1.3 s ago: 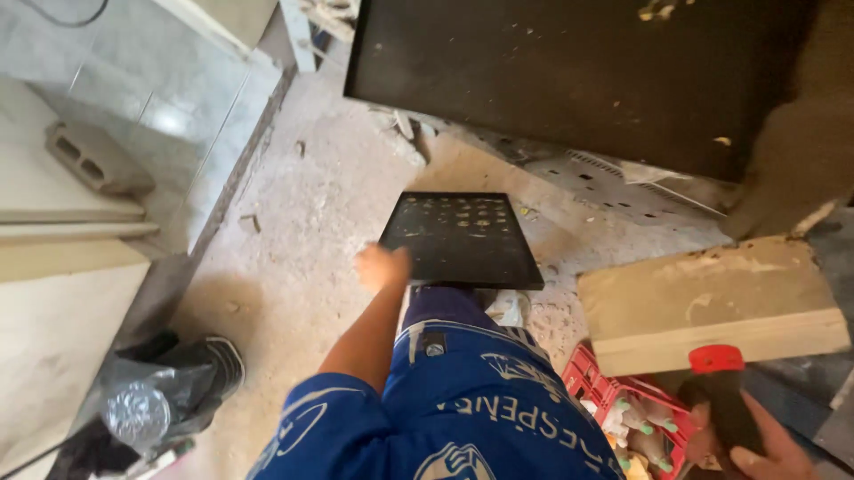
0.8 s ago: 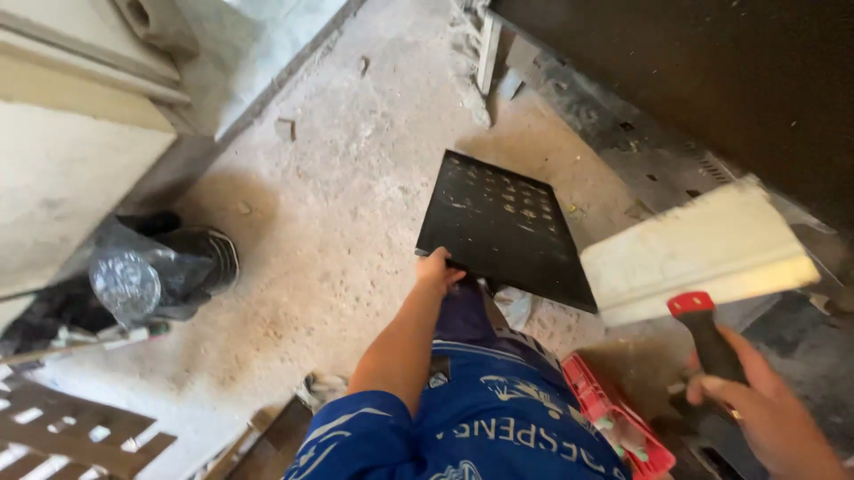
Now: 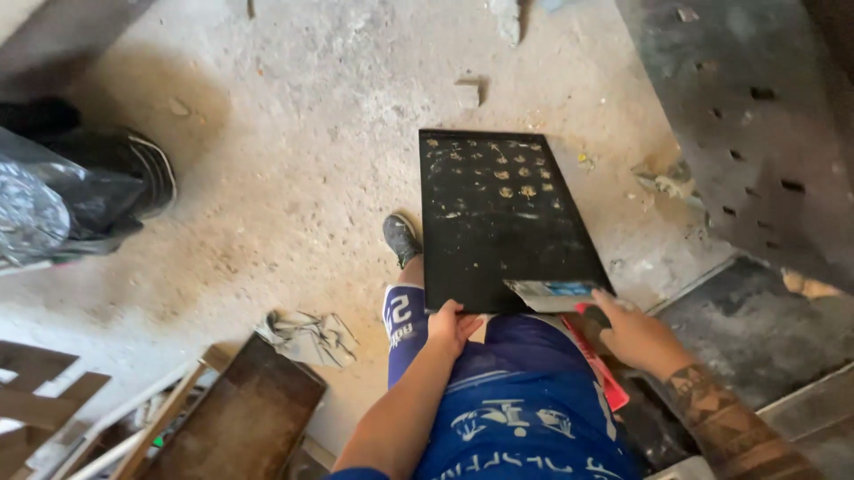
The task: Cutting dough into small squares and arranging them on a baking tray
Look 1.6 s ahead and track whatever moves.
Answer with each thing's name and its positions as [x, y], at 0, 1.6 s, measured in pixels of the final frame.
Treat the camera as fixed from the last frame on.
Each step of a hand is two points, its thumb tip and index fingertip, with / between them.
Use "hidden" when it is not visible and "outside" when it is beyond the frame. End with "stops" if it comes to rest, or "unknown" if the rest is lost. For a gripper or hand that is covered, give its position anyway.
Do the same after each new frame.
black baking tray: [504, 219] [490, 208]
wide scraper with red and black handle: [560, 297] [502, 163]
right hand: [600, 329]/[589, 298] [534, 167]/[521, 159]

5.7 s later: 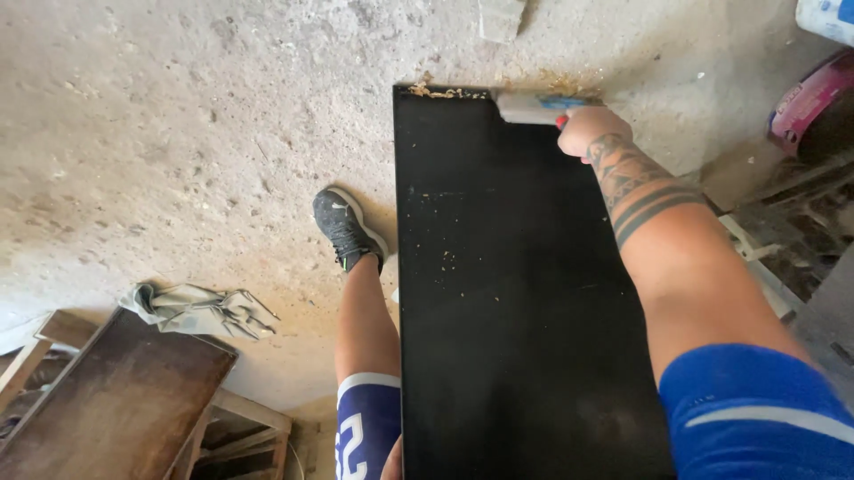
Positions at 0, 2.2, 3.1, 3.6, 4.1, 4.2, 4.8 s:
black baking tray: [527, 283] hidden hidden [544, 279] [538, 260] [534, 249] [517, 240]
wide scraper with red and black handle: [544, 109] [522, 161] [605, 73] [629, 142] [547, 332] [508, 265] [432, 84]
right hand: [574, 140]/[571, 112] [552, 199]/[539, 169] [623, 131]/[622, 79] [650, 204]/[654, 159] [584, 367]/[556, 334] [546, 290]/[527, 285] [460, 109]/[456, 100]

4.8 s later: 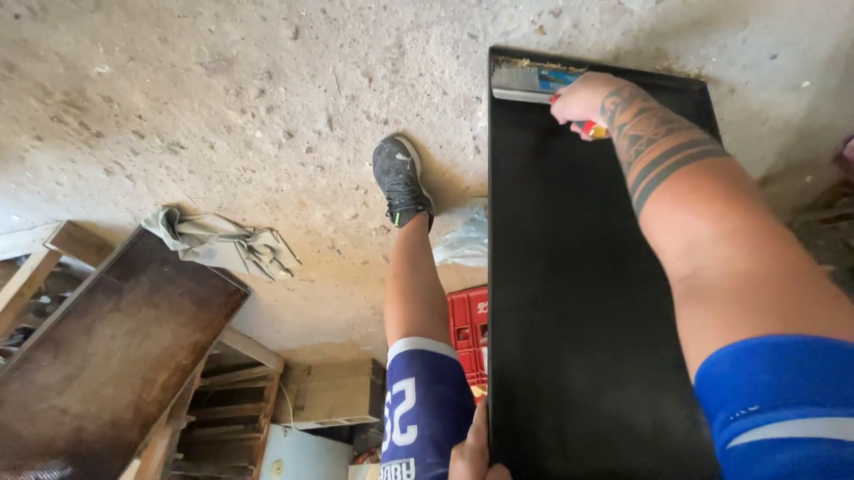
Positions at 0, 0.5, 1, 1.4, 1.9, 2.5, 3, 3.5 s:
black baking tray: [607, 267] [622, 298] [604, 308] [601, 296] [592, 291] [636, 365] [670, 415] hidden
wide scraper with red and black handle: [536, 83] [595, 100] [751, 415] [671, 327] [635, 127] [789, 418] outside hidden
left hand: [494, 465]/[487, 392] outside/[509, 413] outside/[490, 420] outside/[479, 413] outside/[483, 410] outside/[480, 419] outside/[500, 474] unknown
right hand: [564, 117]/[555, 102] [600, 156]/[604, 106] outside/[786, 429] [726, 373]/[688, 331] [625, 164]/[629, 135] outside/[805, 425] outside outside

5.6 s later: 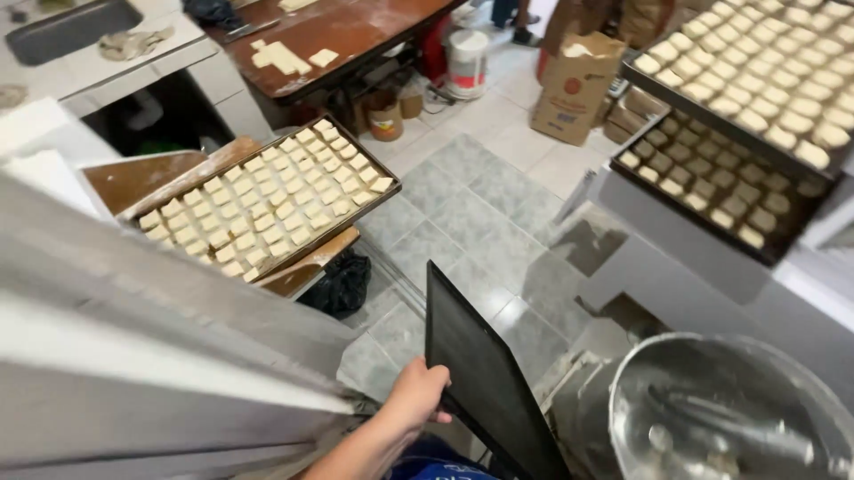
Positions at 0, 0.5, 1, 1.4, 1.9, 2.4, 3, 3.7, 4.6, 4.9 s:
black baking tray: [483, 373] [501, 205] [488, 107] [469, 19] [434, 12] outside outside stops
small dough square: [328, 53] [328, 53] [328, 53] [328, 53] [328, 53] [328, 53] [331, 59] [333, 57] [379, 69] [380, 71]
small dough square: [318, 57] [318, 57] [318, 57] [318, 57] [318, 57] [318, 57] [327, 66] [343, 78] [368, 72] [367, 78]
left hand: [446, 379]/[447, 376] [467, 214]/[471, 213] [440, 52]/[437, 52] [409, 34]/[409, 31] [361, 22]/[368, 32] [354, 95]/[354, 104] [327, 72]/[324, 71] [339, 75]/[338, 73] [359, 55]/[357, 57] [332, 74]/[325, 66]

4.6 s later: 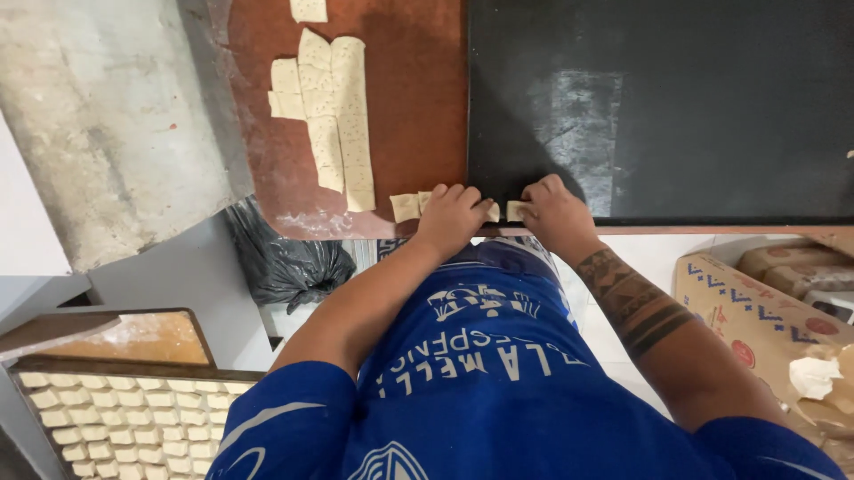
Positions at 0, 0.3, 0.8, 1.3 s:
small dough square: [426, 203] [426, 203] [504, 189] [523, 179]
small dough square: [404, 207] [414, 206] [431, 204] [495, 181]
left hand: [488, 214]/[488, 203] [410, 210]/[411, 184] [433, 213]/[429, 192] [488, 178]/[487, 175]
right hand: [521, 215]/[528, 199] [467, 212]/[470, 197] [515, 202]/[515, 175] [526, 183]/[528, 165]

